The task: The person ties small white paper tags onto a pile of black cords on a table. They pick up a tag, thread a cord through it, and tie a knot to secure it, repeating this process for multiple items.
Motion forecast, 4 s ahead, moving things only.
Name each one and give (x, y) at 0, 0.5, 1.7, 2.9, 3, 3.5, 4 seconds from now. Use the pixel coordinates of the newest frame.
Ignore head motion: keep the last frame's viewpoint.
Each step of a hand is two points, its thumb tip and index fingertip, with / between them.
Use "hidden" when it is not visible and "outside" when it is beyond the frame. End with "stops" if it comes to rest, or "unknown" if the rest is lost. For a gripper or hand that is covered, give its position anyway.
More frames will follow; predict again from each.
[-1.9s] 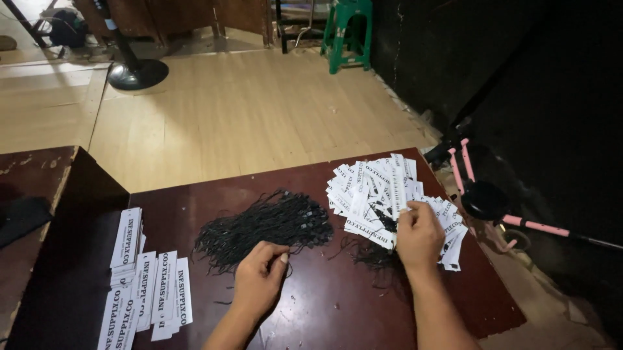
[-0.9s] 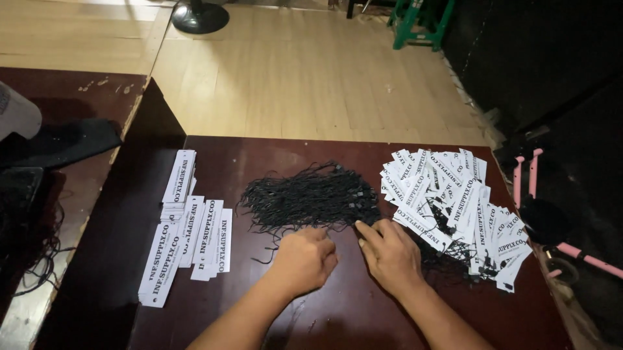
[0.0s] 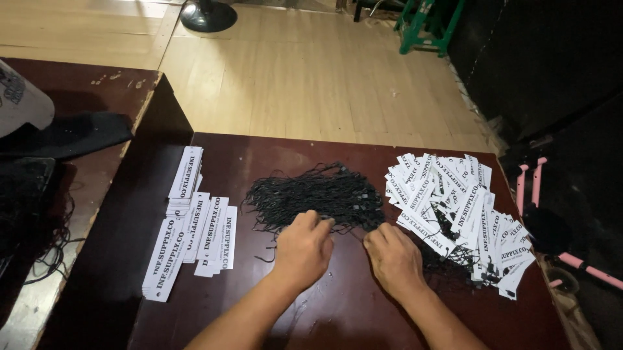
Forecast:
thin black cord: (352, 231) (355, 235) (352, 249) (352, 257) stops
left hand: (329, 236)/(332, 223) (339, 234)/(334, 239) (346, 239)/(338, 241) (358, 255)/(338, 267) (358, 255)/(336, 268) (352, 254)/(340, 259) (343, 237)/(335, 241)
right hand: (368, 241)/(371, 245) (374, 239)/(373, 237) (364, 251)/(360, 257) (354, 262)/(353, 256) (353, 262)/(354, 261) (355, 257)/(355, 260) (361, 244)/(359, 253)

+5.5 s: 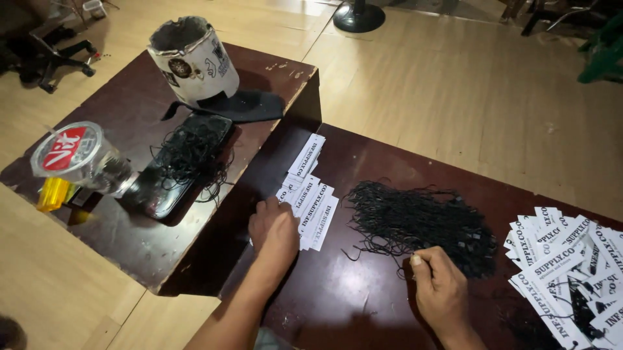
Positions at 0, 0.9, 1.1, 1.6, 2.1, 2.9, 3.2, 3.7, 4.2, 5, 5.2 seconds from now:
white printed paper tag: (303, 200) (303, 197) (303, 198) (349, 239) (406, 267) (415, 261) (420, 263) (413, 279) (407, 274) (413, 264) (422, 234)
thin black cord: (403, 268) (403, 269) (404, 268) (392, 270) (409, 300) (412, 297) (410, 293) (412, 296) (409, 297) (407, 292) (411, 291)
left hand: (288, 220)/(285, 216) (289, 212)/(285, 211) (289, 208)/(285, 206) (333, 217)/(328, 215) (397, 223)/(403, 253) (421, 263)/(440, 250) (423, 251)/(431, 257) (423, 251)/(423, 254) (422, 252)/(418, 256) (416, 243)/(414, 249) (411, 229)/(408, 237)
right hand: (418, 259)/(415, 260) (418, 258)/(415, 262) (418, 258)/(416, 261) (408, 264)/(399, 263) (438, 259)/(433, 266) (446, 251)/(442, 257) (440, 252)/(438, 258) (434, 255)/(431, 256) stops

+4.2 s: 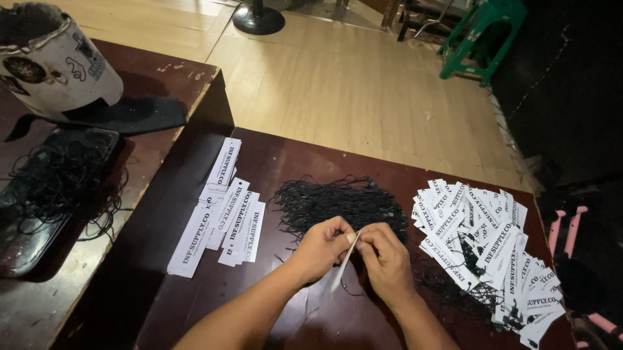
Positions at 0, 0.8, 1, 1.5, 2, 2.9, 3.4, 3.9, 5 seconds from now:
white printed paper tag: (345, 262) (347, 251) (351, 222) (358, 217) (381, 205) (488, 241) (494, 251) stops
thin black cord: (349, 283) (347, 279) (349, 278) (358, 257) (345, 250) (437, 279) (437, 282) hidden hidden
left hand: (353, 238)/(351, 243) (347, 232)/(346, 237) (340, 219)/(339, 227) (351, 243)/(352, 238) (319, 215)/(316, 221) (367, 260)/(369, 247) (366, 258)/(369, 248) (346, 236)/(352, 228) (337, 230)/(337, 226)
right hand: (361, 240)/(360, 245) (359, 244)/(361, 244) (361, 242)/(361, 243) (367, 236)/(366, 241) (377, 230)/(376, 237) (473, 267)/(470, 279) (478, 267)/(481, 277) (400, 260)/(397, 252) (359, 236)/(360, 238)

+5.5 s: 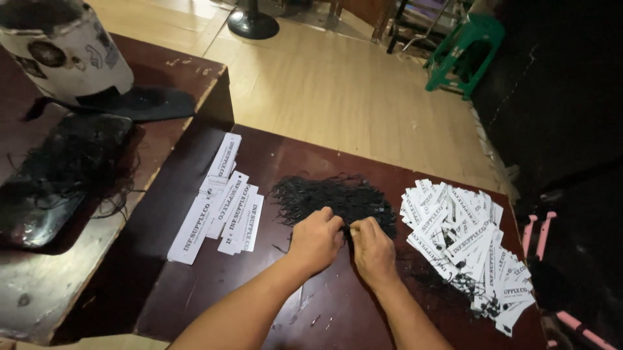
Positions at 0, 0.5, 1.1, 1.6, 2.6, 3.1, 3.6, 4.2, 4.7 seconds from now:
left hand: (338, 235)/(338, 229) (342, 239)/(352, 226) (351, 237)/(356, 228) (351, 229)/(351, 230) (333, 226)/(339, 221) (319, 224)/(320, 223) (347, 245)/(358, 220) (325, 218)/(332, 214) (343, 234)/(350, 207)
right hand: (356, 230)/(353, 229) (359, 240)/(356, 240) (362, 230)/(361, 235) (365, 231)/(364, 222) (364, 232)/(357, 226) (367, 232)/(364, 227) (361, 240)/(352, 239) (372, 231)/(366, 227) (366, 238)/(360, 229)

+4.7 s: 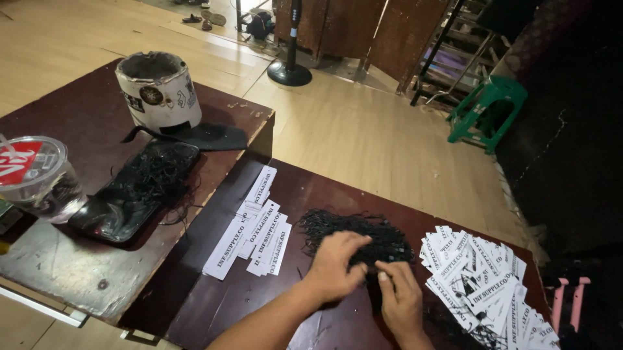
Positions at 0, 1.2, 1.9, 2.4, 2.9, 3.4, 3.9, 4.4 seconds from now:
white printed paper tag: (258, 228) (258, 228) (258, 228) (258, 228) (261, 220) (292, 235) (342, 281) (351, 293)
thin black cord: (372, 267) (376, 267) (367, 280) (355, 284) (357, 286) (359, 287) (356, 294) (366, 292)
left hand: (362, 266)/(369, 241) (361, 257)/(366, 253) (366, 276)/(383, 262) (343, 252)/(348, 242) (255, 231)/(248, 222) (280, 244)/(278, 244) (329, 297)/(341, 275) (357, 269)/(358, 271)
right hand: (383, 273)/(377, 264) (390, 278)/(389, 266) (368, 284)/(365, 280) (366, 279)/(362, 285) (366, 279)/(363, 285) (366, 279)/(363, 285) (368, 280)/(363, 283) (372, 276)/(368, 280)

